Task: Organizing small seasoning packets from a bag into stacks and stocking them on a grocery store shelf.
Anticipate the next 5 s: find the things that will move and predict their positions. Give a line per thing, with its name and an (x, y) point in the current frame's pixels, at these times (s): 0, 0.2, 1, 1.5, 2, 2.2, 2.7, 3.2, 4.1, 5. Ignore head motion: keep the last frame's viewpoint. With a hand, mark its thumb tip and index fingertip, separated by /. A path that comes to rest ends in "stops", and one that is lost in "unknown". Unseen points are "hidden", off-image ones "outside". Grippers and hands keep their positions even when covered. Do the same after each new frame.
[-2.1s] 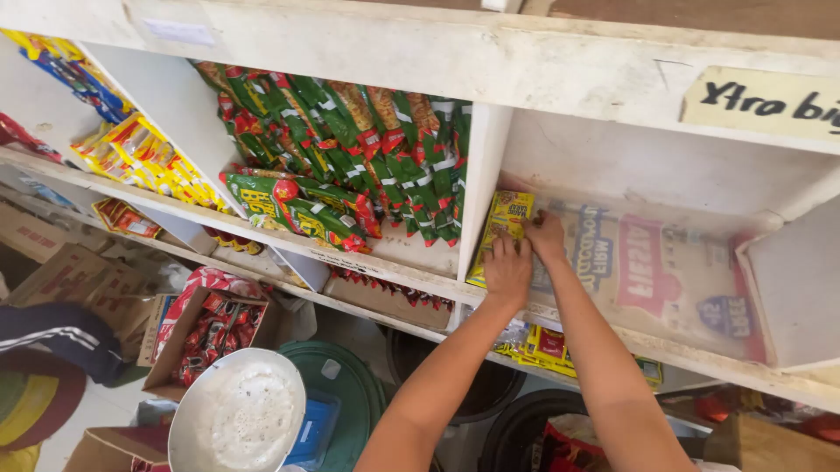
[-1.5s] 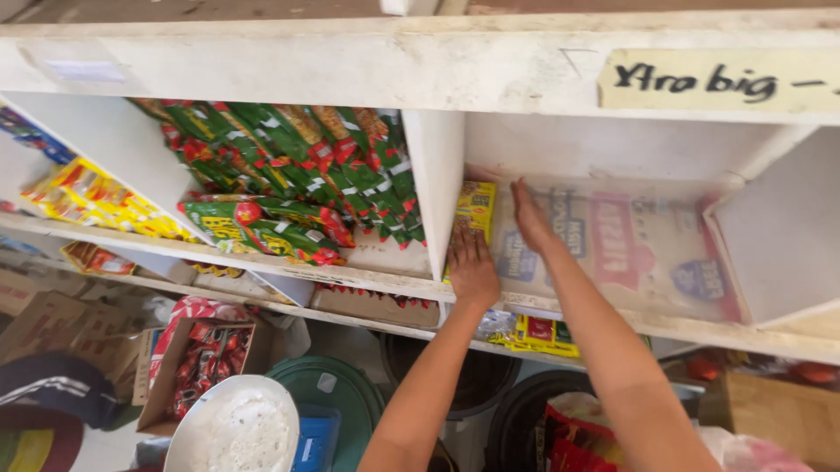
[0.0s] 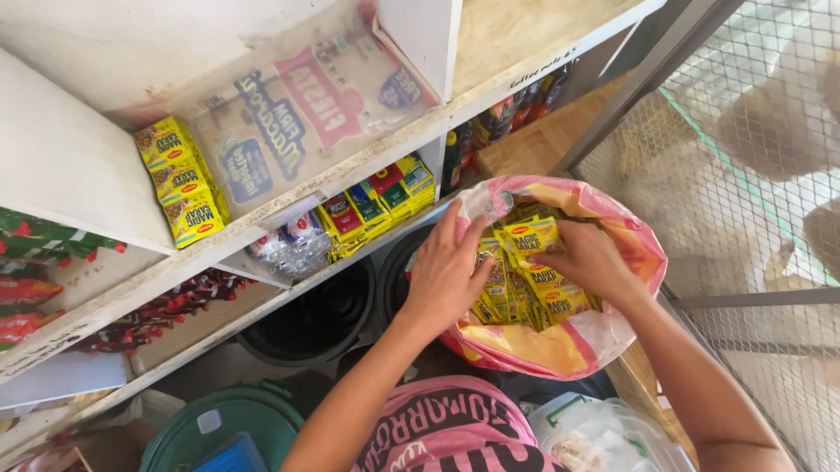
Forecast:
pink and yellow plastic bag of seasoning packets: (545, 278) outside stops
strip of yellow Magic Sarap packets: (538, 256) (547, 246) (119, 192) outside outside outside outside (17, 280) (72, 144) outside
left hand: (489, 260)/(484, 216) (515, 289)/(490, 189) outside outside outside/(9, 461) (83, 454)/(71, 435) (19, 388)/outside outside outside unknown
right hand: (536, 261)/(557, 242) (561, 272)/(556, 235) (344, 260)/(274, 168) outside outside outside outside outside outside (464, 170)/(453, 138)

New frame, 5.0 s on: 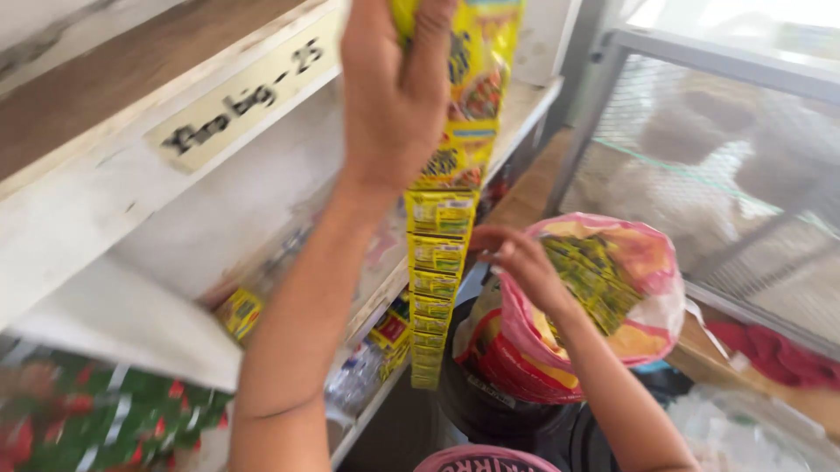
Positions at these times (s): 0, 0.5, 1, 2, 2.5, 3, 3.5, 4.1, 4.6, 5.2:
pink and yellow plastic bag of seasoning packets: (577, 304) (577, 304) (577, 304) (577, 304) (577, 304) (598, 332) (557, 341) (598, 346) (593, 320) (593, 320)
strip of yellow Magic Sarap packets: (446, 177) (536, 127) (612, 177) (565, 240) (621, 232) (567, 266) (505, 300) (535, 305) (625, 213) (637, 129)
left hand: (448, 0)/outside outside outside (559, 221)/(554, 212) (627, 216)/(614, 174) (579, 239)/(570, 231) (514, 272)/(510, 274) (547, 277)/(539, 271) (654, 178)/(654, 172) (665, 70)/(645, 80)
right hand: (501, 249)/(478, 232) (531, 289)/(531, 255) (607, 236)/(593, 234) (616, 184)/(597, 163) (669, 185)/(679, 144) (667, 375)/(675, 391) (622, 354)/(614, 370) (671, 377)/(687, 396) (730, 226)/(706, 191) (692, 71)/(677, 64)

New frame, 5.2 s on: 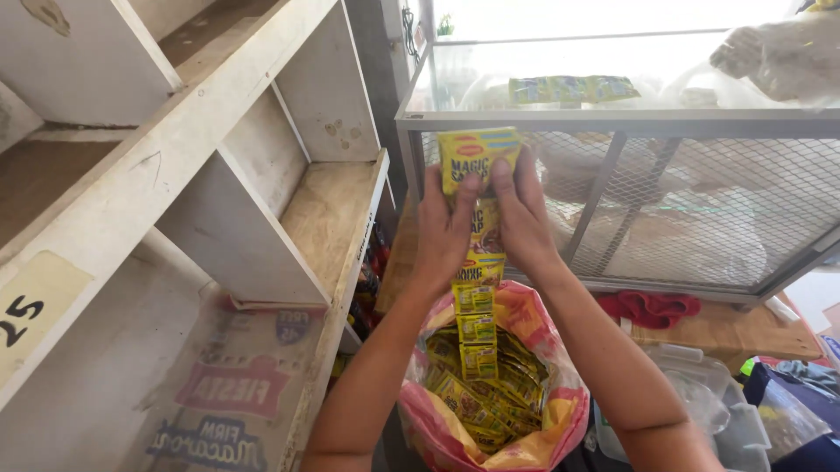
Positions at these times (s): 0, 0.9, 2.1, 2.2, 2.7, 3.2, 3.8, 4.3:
strip of yellow Magic Sarap packets: (478, 223) (364, 209) (490, 340) (496, 331) (488, 319) (481, 342) (479, 321) (443, 333)
left hand: (477, 175)/(467, 173) (299, 184)/(320, 186) (473, 355)/(465, 312) (479, 349)/(469, 304) (478, 336)/(445, 292) (465, 330)/(467, 307) (447, 328)/(423, 303) (447, 321)/(427, 303)
right hand: (501, 161)/(488, 151) (470, 292)/(465, 275) (528, 331)/(532, 292) (529, 324)/(530, 284) (512, 324)/(508, 281) (552, 299)/(511, 253) (494, 296)/(492, 269) (475, 300)/(467, 278)

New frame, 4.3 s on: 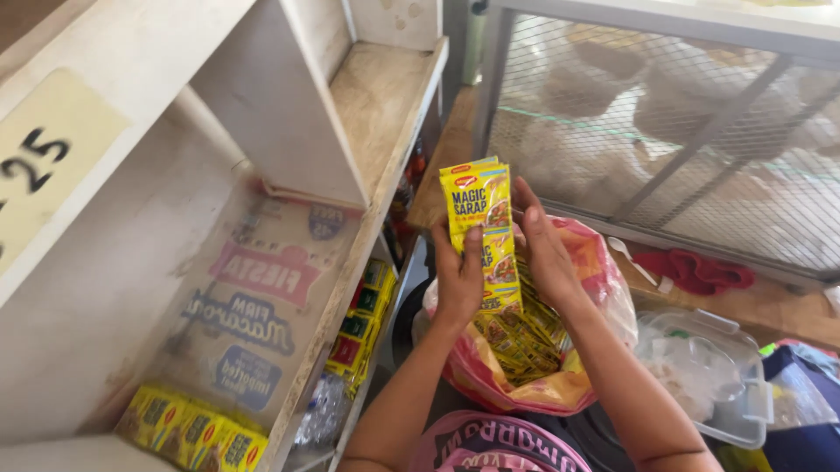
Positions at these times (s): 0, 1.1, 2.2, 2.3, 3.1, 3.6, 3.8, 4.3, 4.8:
strip of yellow Magic Sarap packets: (483, 239) (200, 387) (140, 427) (140, 425) (235, 436) stops
left hand: (484, 231)/(464, 212) (299, 403)/(250, 404) (300, 375)/(281, 358) (298, 375)/(279, 358) (265, 362)/(222, 358) (432, 308)/(431, 278) (523, 290)/(534, 285) (517, 272)/(517, 277) (504, 249)/(515, 214)
right hand: (523, 212)/(514, 192) (239, 323)/(248, 313) (201, 343)/(185, 327) (197, 342)/(185, 326) (228, 294)/(218, 295) (471, 217)/(470, 208) (549, 246)/(549, 239) (576, 266)/(576, 258) (547, 258)/(537, 247)

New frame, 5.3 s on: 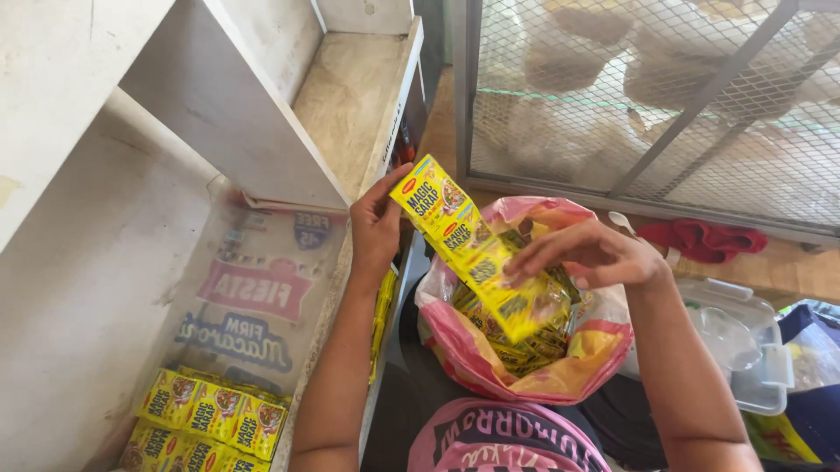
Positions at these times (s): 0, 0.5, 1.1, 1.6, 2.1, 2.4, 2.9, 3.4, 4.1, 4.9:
strip of yellow Magic Sarap packets: (470, 246) (451, 198) (463, 194) (474, 196) (476, 216) (473, 223) (443, 196) (408, 171) (443, 287) (451, 238)
left hand: (399, 191)/(408, 164) (407, 149)/(421, 121) (428, 181)/(448, 171) (469, 193)/(477, 174) (469, 192)/(462, 176) (466, 184)/(459, 180) (411, 136)/(420, 145) (335, 117)/(352, 116) (395, 258)/(410, 243) (430, 183)/(438, 182)
right hand: (561, 273)/(521, 258) (475, 211)/(481, 185) (467, 136)/(477, 117) (482, 135)/(504, 120) (477, 157)/(479, 141) (472, 164)/(473, 153) (508, 182)/(486, 171) (491, 277)/(481, 244) (499, 219)/(479, 199) (488, 219)/(492, 182)

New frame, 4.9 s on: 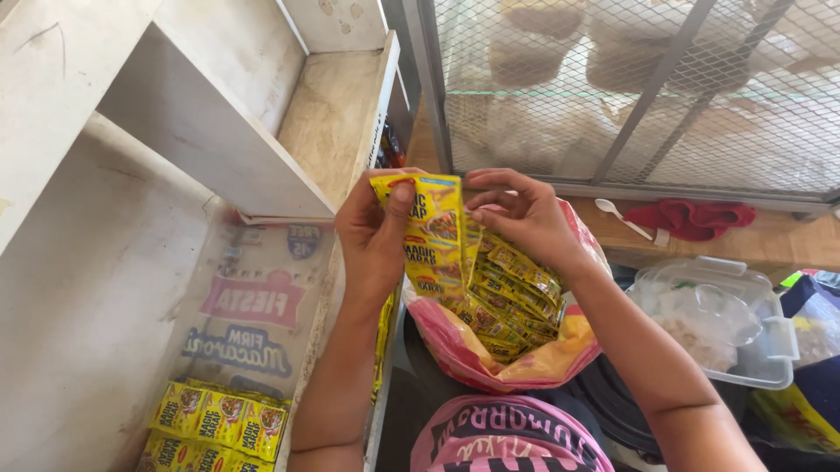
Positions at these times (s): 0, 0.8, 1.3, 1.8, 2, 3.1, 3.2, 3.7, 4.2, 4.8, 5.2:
strip of yellow Magic Sarap packets: (430, 236) (455, 204) (460, 210) (443, 221) (446, 220) (231, 404) (211, 439) (188, 471) outside stops
left hand: (406, 186)/(415, 185) (396, 156)/(423, 136) (459, 235)/(449, 220) (450, 220)/(434, 211) (454, 227)/(431, 205) (280, 434)/(289, 428) (260, 463)/(269, 456) outside outside (252, 436)/(201, 445) (365, 342)/(349, 315)
right hand: (473, 219)/(474, 183) (459, 195)/(458, 186) (470, 174)/(466, 176) (462, 180)/(463, 173) (458, 183)/(456, 171) (201, 382)/(197, 358) (174, 419)/(172, 390) (142, 464)/(124, 446) (192, 398)/(178, 373) (176, 395)/(183, 376) (291, 265)/(284, 249)

